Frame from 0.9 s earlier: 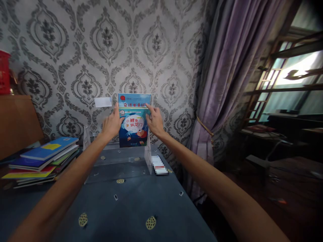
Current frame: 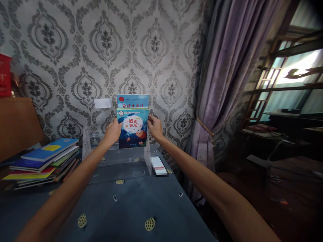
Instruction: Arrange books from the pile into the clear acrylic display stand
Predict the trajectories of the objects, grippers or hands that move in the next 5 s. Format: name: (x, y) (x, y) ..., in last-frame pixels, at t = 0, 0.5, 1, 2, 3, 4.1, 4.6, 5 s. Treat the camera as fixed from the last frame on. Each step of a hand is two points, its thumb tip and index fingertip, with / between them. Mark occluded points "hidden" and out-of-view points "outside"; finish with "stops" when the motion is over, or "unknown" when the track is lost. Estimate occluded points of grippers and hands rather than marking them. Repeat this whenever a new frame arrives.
blue book with yellow heart: (52, 148) (52, 148) (52, 148) (52, 148) (52, 148) (52, 148) (52, 149) (47, 155)
left hand: (121, 123)/(118, 123) (120, 125)/(119, 125) (120, 125)/(120, 124) (119, 127)/(120, 125) (113, 145)/(113, 135) (44, 161)/(49, 156) (41, 160)/(47, 158) (42, 176)/(49, 154)
right hand: (148, 121)/(144, 115) (148, 124)/(144, 120) (146, 125)/(144, 122) (144, 127)/(145, 124) (144, 146)/(143, 139) (117, 206)/(111, 205) stops

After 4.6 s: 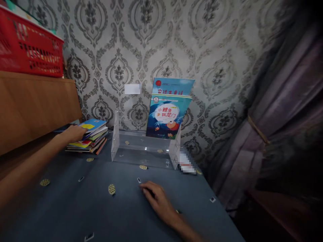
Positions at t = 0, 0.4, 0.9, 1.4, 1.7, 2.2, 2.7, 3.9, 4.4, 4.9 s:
blue book with yellow heart: (91, 126) (87, 130) (88, 130) (87, 130) (89, 128) (90, 128) (89, 124) (86, 150) (92, 181) (128, 188)
left hand: (83, 133)/(87, 132) (84, 146)/(88, 130) (78, 142)/(84, 134) (81, 142)/(84, 132) (87, 141)/(87, 129) (91, 136)/(90, 129) (84, 129)/(83, 128) (81, 167)/(85, 161) (88, 205)/(93, 197) (115, 209)/(122, 199)
right hand: (144, 190)/(139, 188) (143, 188)/(138, 188) (144, 189)/(138, 189) (143, 189)/(138, 188) (143, 189)/(138, 189) (135, 186)/(129, 185) (83, 140)/(85, 140) (91, 144)/(92, 146) (105, 175)/(107, 171) (139, 183)/(145, 165)

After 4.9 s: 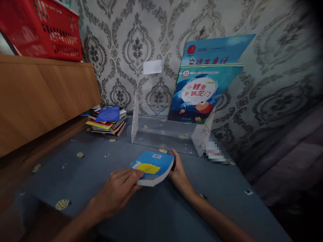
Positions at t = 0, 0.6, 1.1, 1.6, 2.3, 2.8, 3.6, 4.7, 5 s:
blue book with yellow heart: (152, 167) (171, 156) (169, 160) (171, 173) (170, 179) (169, 180) (169, 177) (169, 179) (167, 179)
left hand: (140, 184)/(146, 177) (163, 136)/(161, 130) (155, 140)/(158, 143) unknown
right hand: (160, 165)/(165, 149) (174, 163)/(169, 160) (182, 156)/(172, 155) (184, 157)/(179, 159) (182, 162)/(179, 161) (164, 160)/(159, 154) (176, 169)/(171, 159) (189, 199)/(179, 179) (182, 164)/(177, 156)

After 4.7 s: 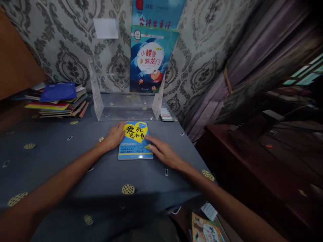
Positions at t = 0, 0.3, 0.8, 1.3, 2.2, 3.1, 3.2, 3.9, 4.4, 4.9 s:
blue book with yellow heart: (136, 140) (135, 142) (132, 145) (126, 148) (125, 142) (124, 142) (125, 144) (121, 139) (122, 138) (122, 136)
left hand: (125, 131)/(128, 124) (126, 131)/(127, 123) (126, 132)/(129, 127) (129, 132)/(131, 131) (142, 144)/(141, 137) (143, 144)/(141, 138) (143, 146)/(141, 138) (123, 166)/(132, 140) (125, 162)/(130, 146) (127, 157)/(129, 148)
right hand: (148, 147)/(142, 137) (145, 127)/(142, 123) (147, 126)/(144, 125) (148, 129)/(143, 127) (151, 124)/(146, 123) (151, 124)/(146, 124) (149, 128)/(144, 129) (140, 128)/(136, 123) (141, 132)/(135, 130) (137, 136)/(131, 135)

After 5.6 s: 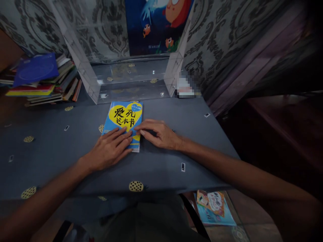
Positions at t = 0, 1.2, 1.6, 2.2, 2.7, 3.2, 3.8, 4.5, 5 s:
blue book with yellow heart: (123, 125) (120, 125) (121, 128) (125, 129) (128, 130) (129, 132) (129, 129) (141, 114) (141, 122)
left hand: (130, 148)/(133, 140) (124, 142)/(132, 138) (121, 135)/(128, 128) (118, 121)/(115, 111) (113, 115)/(113, 111) (112, 118)/(115, 113) (111, 121)/(115, 109) (130, 110)/(135, 104) (136, 131)/(136, 123)
right hand: (141, 131)/(133, 131) (130, 168)/(125, 165) (130, 141)/(123, 137) (132, 123)/(131, 112) (131, 122)/(132, 110) (130, 119)/(131, 105) (130, 117)/(136, 108) (150, 107)/(155, 100) (149, 136)/(150, 117)

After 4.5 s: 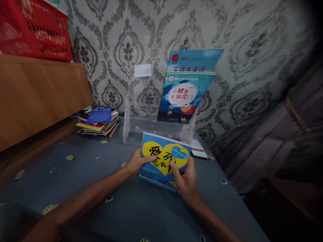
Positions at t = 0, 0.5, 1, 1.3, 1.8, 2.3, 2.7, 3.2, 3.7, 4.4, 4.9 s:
blue book with yellow heart: (163, 163) (160, 170) (157, 168) (156, 167) (157, 166) (158, 166) (158, 165) (157, 162) (165, 143) (170, 132) (172, 137)
left hand: (158, 158)/(159, 153) (157, 176)/(156, 169) (156, 172)/(152, 168) (157, 171)/(153, 169) (156, 171)/(152, 167) (156, 170)/(153, 165) (155, 169)/(152, 165) (152, 165)/(150, 160) (156, 145)/(157, 137) (158, 134)/(160, 128) (160, 133)/(159, 124)
right hand: (171, 160)/(174, 156) (165, 186)/(167, 168) (169, 179)/(168, 165) (170, 177)/(167, 165) (172, 179)/(169, 163) (172, 178)/(168, 165) (171, 177)/(169, 167) (170, 174)/(168, 165) (173, 154)/(175, 147) (182, 140)/(182, 135) (186, 129)/(187, 122)

